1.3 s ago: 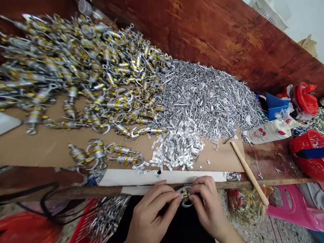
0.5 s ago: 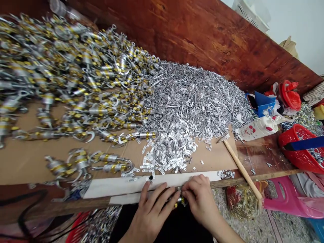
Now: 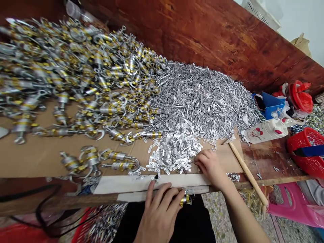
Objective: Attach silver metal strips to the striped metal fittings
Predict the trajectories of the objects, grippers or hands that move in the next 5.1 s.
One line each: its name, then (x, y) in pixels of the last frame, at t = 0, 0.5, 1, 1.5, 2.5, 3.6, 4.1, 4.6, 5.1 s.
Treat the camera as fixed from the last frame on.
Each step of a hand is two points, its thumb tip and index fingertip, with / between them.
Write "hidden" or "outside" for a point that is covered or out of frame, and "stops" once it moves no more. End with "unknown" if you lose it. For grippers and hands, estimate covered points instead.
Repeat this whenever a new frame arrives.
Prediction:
hammer with wooden handle: (246, 169) (246, 169) (246, 169) (246, 169) (246, 169) (223, 222) (248, 172) (243, 166) (243, 166)
left hand: (180, 201)/(187, 193) (182, 201)/(186, 192) (178, 204)/(185, 198) (179, 202)/(185, 199) (179, 201)/(184, 200) (179, 200)/(184, 200) (180, 201)/(186, 199) (180, 200)/(185, 200) (177, 203)/(187, 202)
right hand: (197, 161)/(195, 162) (195, 192)/(189, 194) (195, 202)/(187, 205) (199, 187)/(193, 186) (188, 191)/(188, 192) (205, 205)/(195, 194) (231, 148)/(233, 145) unknown

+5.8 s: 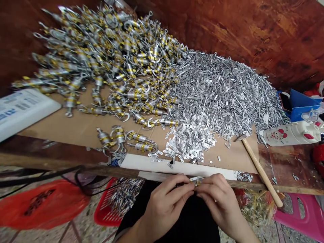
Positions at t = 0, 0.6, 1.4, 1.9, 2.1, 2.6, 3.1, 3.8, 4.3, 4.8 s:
hammer with wooden handle: (259, 168) (259, 168) (259, 168) (259, 168) (259, 168) (259, 168) (251, 167) (242, 190) (258, 171) (258, 171)
yellow-striped metal hook fitting: (194, 184) (194, 194) (196, 188) (195, 188) (194, 187) (193, 187) (197, 188) (192, 190) (124, 191) hidden
yellow-striped metal hook fitting: (142, 146) (142, 146) (142, 146) (142, 146) (142, 146) (142, 146) (142, 146) (142, 146) (142, 146) (170, 170)
small silver metal strip: (195, 180) (195, 193) hidden hidden hidden hidden hidden hidden hidden hidden
left hand: (187, 188)/(196, 185) (191, 192)/(196, 196) (190, 190)/(198, 183) (190, 189)/(195, 188) (190, 189)/(194, 189) (190, 188)/(195, 188) (191, 188)/(196, 188) (187, 193)/(190, 189) (128, 197)/(134, 189) (160, 176)/(171, 175)
right hand: (200, 193)/(195, 188) (202, 190)/(198, 192) (206, 149)/(203, 151) (205, 184)/(196, 182) (199, 185)/(197, 184) (204, 179)/(204, 174) (242, 156)/(238, 153) (231, 172)/(226, 169) (243, 150)/(244, 143) (219, 153)/(216, 152)

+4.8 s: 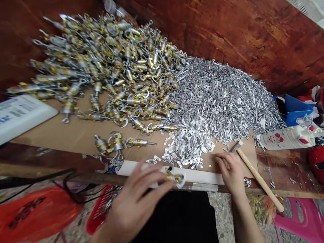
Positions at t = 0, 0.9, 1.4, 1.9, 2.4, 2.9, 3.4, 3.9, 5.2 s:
hammer with wooden handle: (257, 175) (257, 175) (257, 175) (257, 175) (257, 175) (257, 175) (257, 175) (257, 175) (241, 229)
yellow-striped metal hook fitting: (170, 177) (190, 192) (191, 190) (191, 192) (195, 204) (195, 193) stops
left hand: (159, 184)/(171, 182) (185, 197)/(194, 194) (186, 192)/(190, 193) (186, 191)/(190, 195) (191, 203)/(196, 199) (193, 197)/(196, 188) (190, 197)/(194, 194) stops
right hand: (218, 158)/(216, 157) (198, 200)/(191, 200) (199, 191)/(198, 190) (202, 191)/(197, 192) (200, 194)/(197, 201) (202, 165)/(199, 165) (199, 188)/(191, 186) (230, 172)/(224, 166) (224, 209)/(214, 195)

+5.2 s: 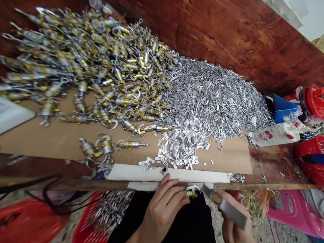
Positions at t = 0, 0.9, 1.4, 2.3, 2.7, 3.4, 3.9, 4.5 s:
hammer with wooden handle: (234, 223) (250, 173) stops
yellow-striped metal hook fitting: (190, 193) (186, 197) (184, 199) (187, 204) (189, 202) (190, 194) (188, 196) (190, 194)
left hand: (185, 196)/(188, 195) (178, 203)/(186, 201) (177, 202)/(186, 194) (182, 198)/(186, 202) (187, 208)/(190, 198) (187, 196)/(191, 187) (184, 197)/(188, 194) (185, 196)/(189, 195)
right hand: (218, 205)/(208, 193) (213, 162)/(212, 159) (191, 199)/(188, 200) (193, 197)/(188, 195) (194, 193)/(192, 200) (196, 162)/(195, 165) (192, 189)/(190, 191) (236, 152)/(236, 152)

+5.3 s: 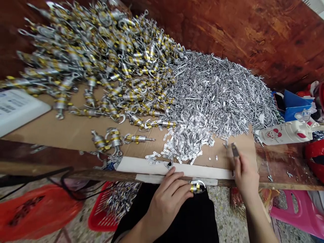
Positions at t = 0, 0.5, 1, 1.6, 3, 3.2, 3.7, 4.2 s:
hammer with wooden handle: (248, 179) (254, 168) stops
yellow-striped metal hook fitting: (195, 188) (190, 191) (187, 188) (192, 187) stops
left hand: (189, 190)/(193, 189) (186, 192)/(189, 181) (180, 194)/(188, 192) (184, 190)/(190, 189) (188, 190)/(194, 182) (187, 191)/(191, 187) (187, 190)/(190, 189) (187, 190)/(191, 190)
right hand: (235, 160)/(233, 153) (209, 157)/(206, 158) (202, 152)/(199, 153) (201, 189)/(200, 184) (202, 156)/(200, 158) (199, 155)/(198, 157) (198, 182)/(192, 187) (237, 147)/(240, 144)

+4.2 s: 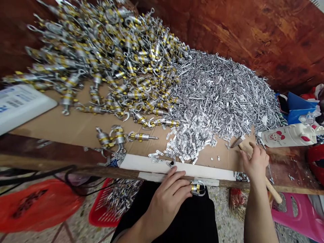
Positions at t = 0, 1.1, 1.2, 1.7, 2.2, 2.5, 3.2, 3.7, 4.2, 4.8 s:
hammer with wooden handle: (257, 169) (235, 193) (252, 186) (252, 182) (258, 176) stops
yellow-striped metal hook fitting: (195, 188) (195, 190) (196, 189) (196, 189) (192, 197) (193, 218) (172, 206) hidden hidden hidden
yellow-striped metal hook fitting: (141, 136) (141, 136) (141, 136) (141, 136) (141, 136) (141, 136) (141, 136) (138, 136) (161, 172) (190, 186)
left hand: (189, 189)/(194, 189) (190, 190)/(194, 189) (190, 190)/(194, 189) (189, 190)/(194, 190) (184, 200)/(187, 200) (182, 231)/(191, 229) (160, 213)/(164, 214) (141, 151)/(149, 141) (162, 175)/(163, 173) (186, 192)/(194, 191)
right hand: (240, 148)/(243, 145) (226, 177)/(221, 178) (242, 177)/(235, 174) (242, 160)/(239, 156) (240, 152)/(242, 146) (239, 151)/(241, 145) (239, 150)/(240, 145) (239, 151)/(241, 146) (214, 145)/(210, 145) (212, 146)/(210, 149)

